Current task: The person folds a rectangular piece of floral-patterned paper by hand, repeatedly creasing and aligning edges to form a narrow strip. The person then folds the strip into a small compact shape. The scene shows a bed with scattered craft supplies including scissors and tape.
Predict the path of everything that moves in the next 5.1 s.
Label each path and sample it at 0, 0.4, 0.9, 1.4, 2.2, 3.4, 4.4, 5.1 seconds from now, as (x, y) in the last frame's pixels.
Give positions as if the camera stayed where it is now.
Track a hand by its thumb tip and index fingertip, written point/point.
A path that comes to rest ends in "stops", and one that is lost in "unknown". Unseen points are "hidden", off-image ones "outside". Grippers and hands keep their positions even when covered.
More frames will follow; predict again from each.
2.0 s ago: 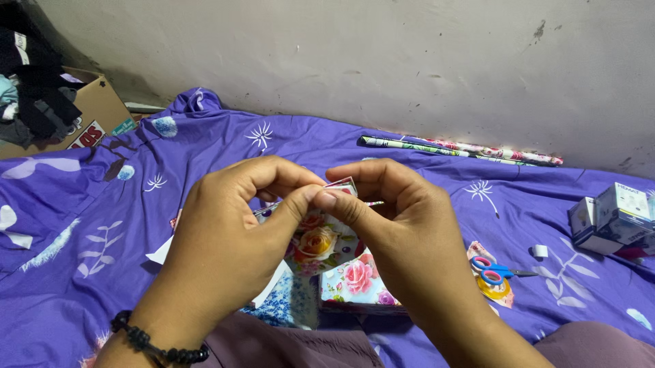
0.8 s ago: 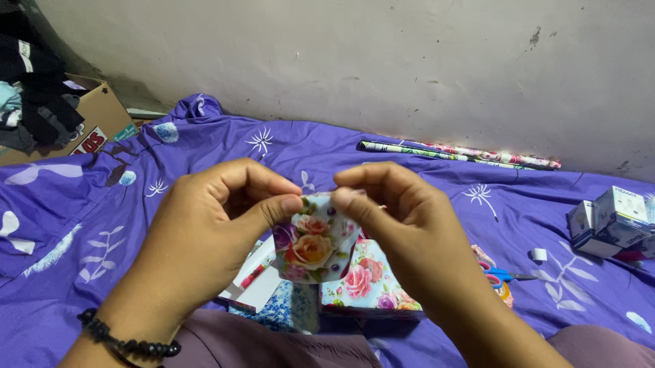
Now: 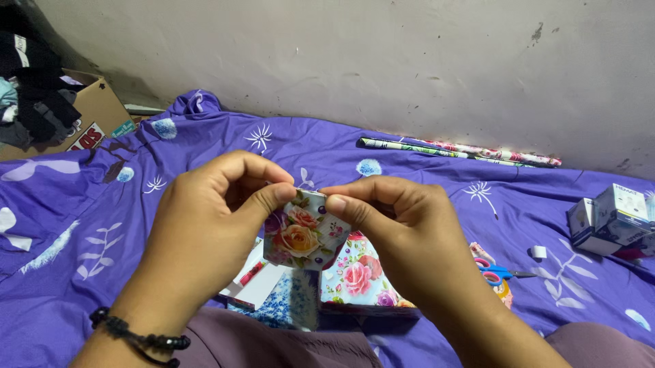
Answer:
small piece of floral paper: (305, 233) (309, 238) (309, 244) (304, 245) (301, 214) (311, 207) (318, 200) (321, 212)
left hand: (289, 189)/(288, 187) (295, 182)/(297, 161) (297, 201)/(320, 215) (291, 213)/(308, 219) (298, 195)/(308, 174) (302, 175)/(313, 171) (298, 171)/(314, 166) (310, 171)/(324, 167)
right hand: (337, 208)/(328, 203) (350, 199)/(339, 198) (340, 209)/(331, 193) (339, 212)/(329, 195) (324, 206)/(325, 188) (333, 192)/(332, 178) (341, 190)/(341, 178) (330, 189)/(333, 165)

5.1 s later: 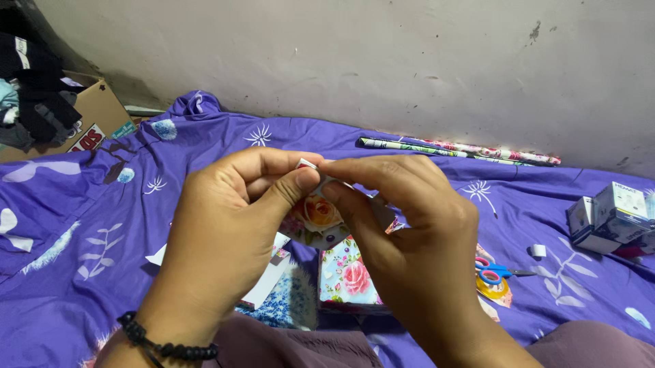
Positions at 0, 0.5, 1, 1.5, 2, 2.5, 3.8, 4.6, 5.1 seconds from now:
small piece of floral paper: (320, 212) (320, 216) (323, 209) (306, 199) (320, 201) (306, 187) (312, 202) (312, 220) (316, 243)
left hand: (309, 171)/(323, 167) (316, 176)/(322, 171) (322, 183)/(323, 185) (293, 157)/(290, 163) (315, 184)/(311, 175) (289, 164)/(280, 165) (310, 199)/(308, 192) (320, 211)/(315, 205) (323, 210)/(326, 207)
right hand: (329, 189)/(332, 165) (333, 188)/(336, 171) (332, 194)/(343, 190) (326, 195)/(330, 182) (328, 193)/(332, 183) (335, 189)/(337, 173) (330, 206)/(334, 190) (340, 213)/(343, 203) (336, 212)/(340, 191)

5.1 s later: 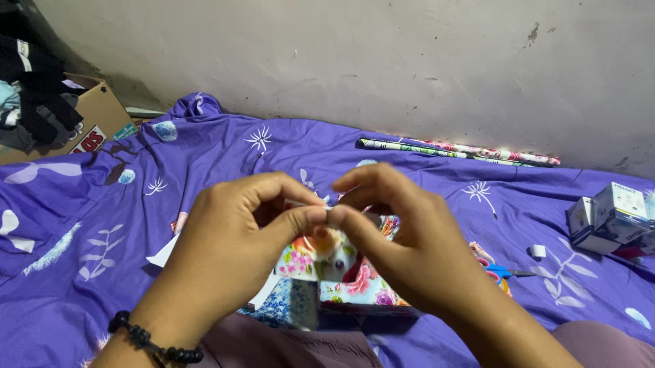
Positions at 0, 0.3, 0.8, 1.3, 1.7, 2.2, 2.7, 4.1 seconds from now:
small piece of floral paper: (317, 245) (308, 270) (307, 259) (308, 274) (315, 272) (303, 269) (322, 232) (341, 184)
left hand: (323, 212)/(327, 209) (311, 237)/(308, 241) (310, 222)/(306, 219) (298, 216)/(317, 219) (299, 208)/(320, 208) (283, 216)/(313, 215) (290, 194)/(302, 199) (324, 199)/(339, 194)
right hand: (336, 214)/(341, 194) (317, 256)/(319, 255) (314, 239)/(314, 240) (326, 237)/(325, 262) (345, 215)/(335, 242) (339, 228)/(320, 258) (359, 209)/(332, 209) (364, 191)/(369, 184)

